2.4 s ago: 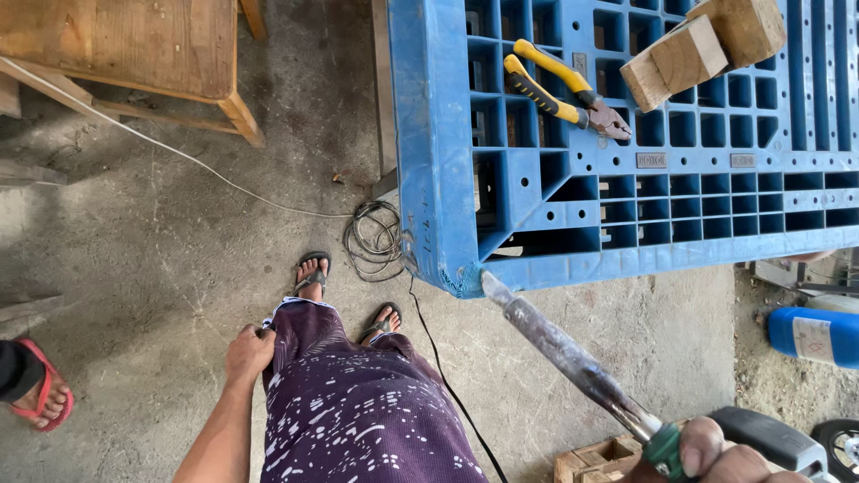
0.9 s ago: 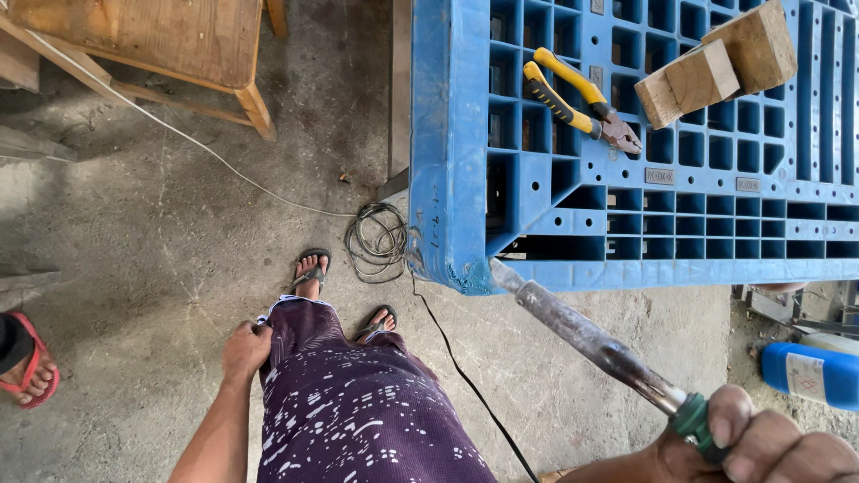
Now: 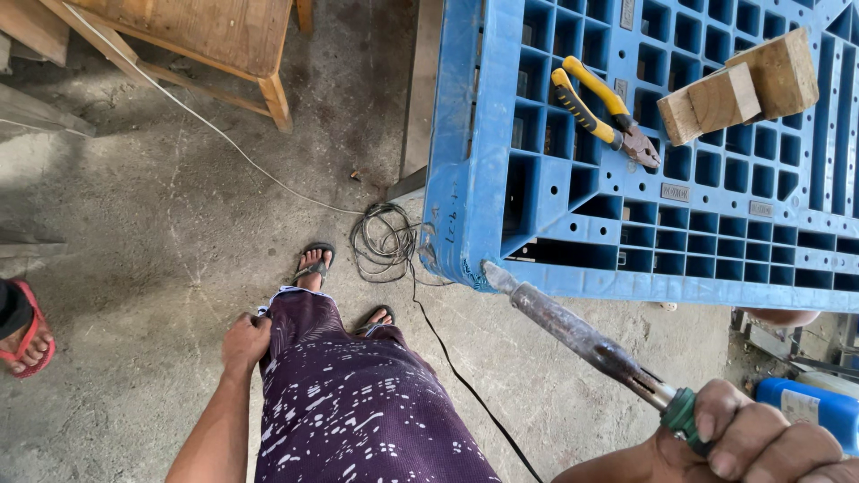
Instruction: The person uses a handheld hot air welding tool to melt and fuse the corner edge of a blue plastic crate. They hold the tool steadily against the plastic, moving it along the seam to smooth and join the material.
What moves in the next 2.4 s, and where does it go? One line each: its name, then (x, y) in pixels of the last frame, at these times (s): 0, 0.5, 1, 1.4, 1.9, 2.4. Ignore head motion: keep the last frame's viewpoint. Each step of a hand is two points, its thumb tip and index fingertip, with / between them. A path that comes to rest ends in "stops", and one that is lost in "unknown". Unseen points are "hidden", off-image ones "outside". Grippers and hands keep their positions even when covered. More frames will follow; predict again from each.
soldering iron with green handle: (611, 358) (619, 351) (611, 382) (601, 376) (605, 380) (587, 382)
right hand: outside/(785, 482) (818, 482)/(776, 477) outside outside outside (743, 480)/outside

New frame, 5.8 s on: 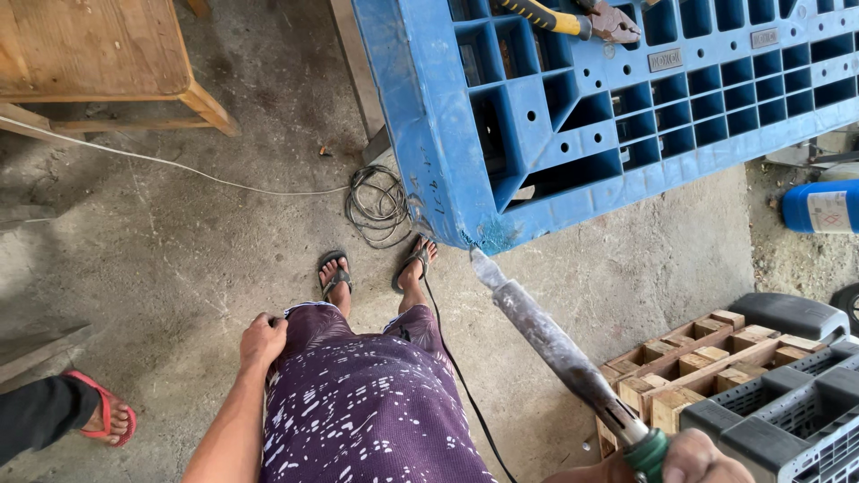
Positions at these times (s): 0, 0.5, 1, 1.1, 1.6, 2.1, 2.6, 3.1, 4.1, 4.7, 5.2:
soldering iron with green handle: hidden hidden (613, 375) (625, 371) (597, 364) (626, 360) (597, 372) (597, 364) (652, 236) (618, 207) (631, 211)
left hand: (287, 310)/(276, 312) (288, 311)/(276, 313) (289, 313)/(277, 315) (288, 313)/(277, 315) (290, 310)/(279, 312) (291, 311)/(279, 313) (291, 309)/(279, 310) (293, 311)/(280, 312) (346, 359)/(340, 363) (378, 375)/(376, 379) (374, 372)/(371, 376)

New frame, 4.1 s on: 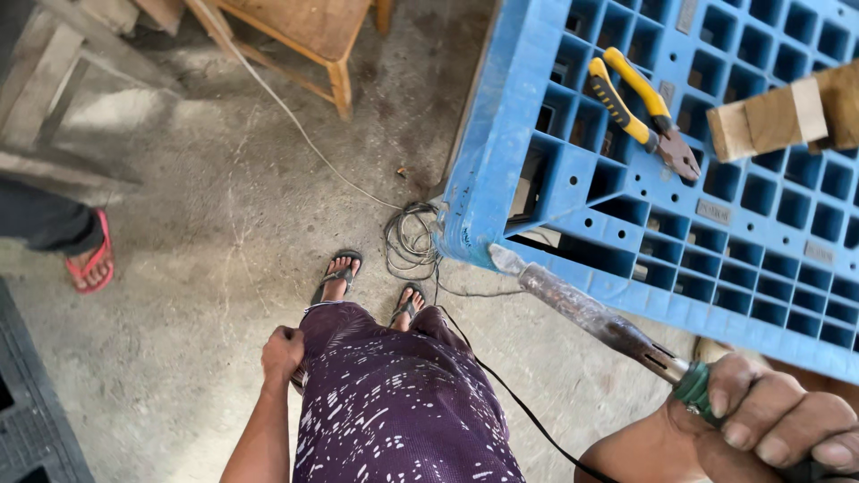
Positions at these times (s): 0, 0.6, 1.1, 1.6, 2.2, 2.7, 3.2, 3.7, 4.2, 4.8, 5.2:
soldering iron with green handle: (624, 337) (606, 293) (616, 306) (610, 297) (610, 297) (615, 309) (624, 317) (616, 305) (611, 296) stops
left hand: (301, 325)/(295, 328) (318, 360)/(313, 365) (316, 355)/(310, 359) (318, 356)/(312, 361) stops
right hand: (796, 461)/(829, 441) (848, 401)/(808, 370) outside/(817, 387) outside/(809, 391) (858, 408)/(808, 394) (854, 428)/(821, 404) outside/(845, 413) outside/(837, 391) outside/(834, 382) (833, 432)/(832, 396) (807, 436)/(829, 396)

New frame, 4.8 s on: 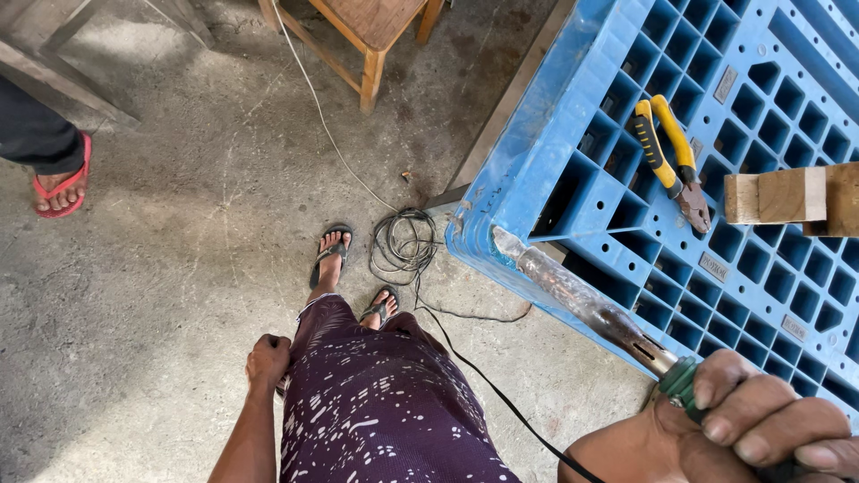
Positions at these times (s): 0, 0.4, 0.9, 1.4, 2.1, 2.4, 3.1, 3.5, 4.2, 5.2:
right hand: (812, 478)/(816, 443) (789, 477)/(815, 442) (809, 479)/(819, 439) (810, 477)/(819, 442) (801, 475)/(826, 441) (801, 468)/(826, 437) (801, 480)/(830, 443) (796, 477)/(844, 440) (777, 459)/(853, 440) (782, 465)/(852, 436)

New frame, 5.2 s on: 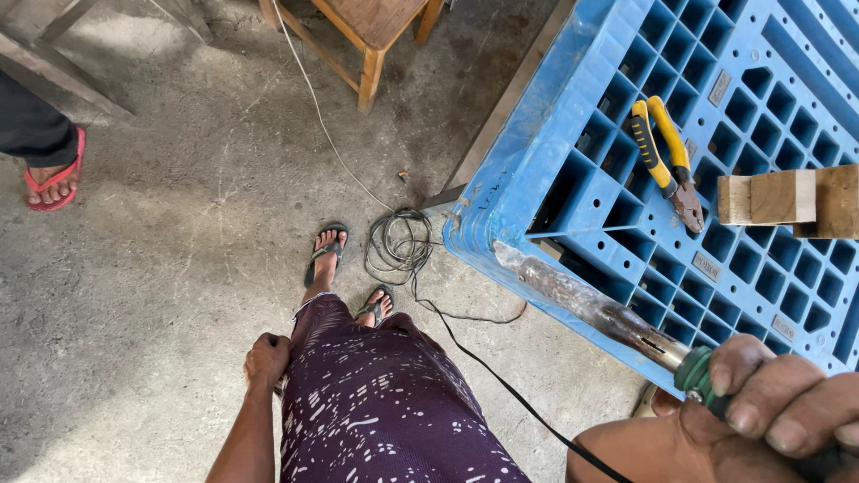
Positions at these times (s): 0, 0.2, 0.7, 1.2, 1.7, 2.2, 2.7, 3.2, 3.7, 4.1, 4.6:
soldering iron with green handle: (621, 323) (635, 320) (613, 311) (611, 313) (613, 303) (618, 326) (623, 322) (610, 325) (613, 337) (612, 322) (612, 321)
right hand: (773, 456)/(841, 426) (791, 442)/(833, 436) (832, 463)/(818, 415) (840, 462)/(809, 416) (844, 446)/(803, 405) (852, 469)/(815, 425) (841, 478)/(817, 435) (833, 466)/(794, 430) outside/(802, 451) outside/(797, 438) (825, 478)/(806, 434)

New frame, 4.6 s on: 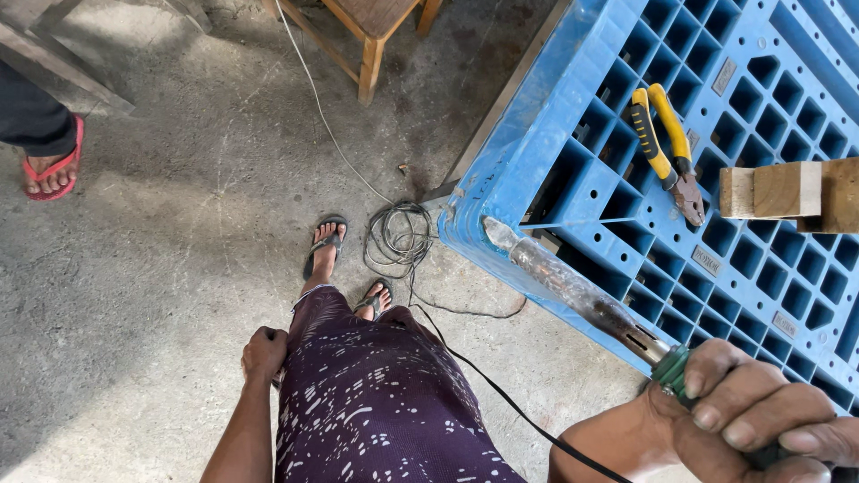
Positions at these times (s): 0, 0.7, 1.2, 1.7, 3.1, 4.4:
soldering iron with green handle: (607, 315) (637, 331) (560, 370) (515, 382) (501, 379) (493, 391)
left hand: (285, 328)/(278, 332) (281, 326)/(274, 331) (248, 250)/(239, 254) (230, 192)/(220, 192) (235, 184)/(227, 183) (235, 185)/(227, 182)
right hand: (821, 478)/(803, 433) outside/(824, 455) outside outside outside outside

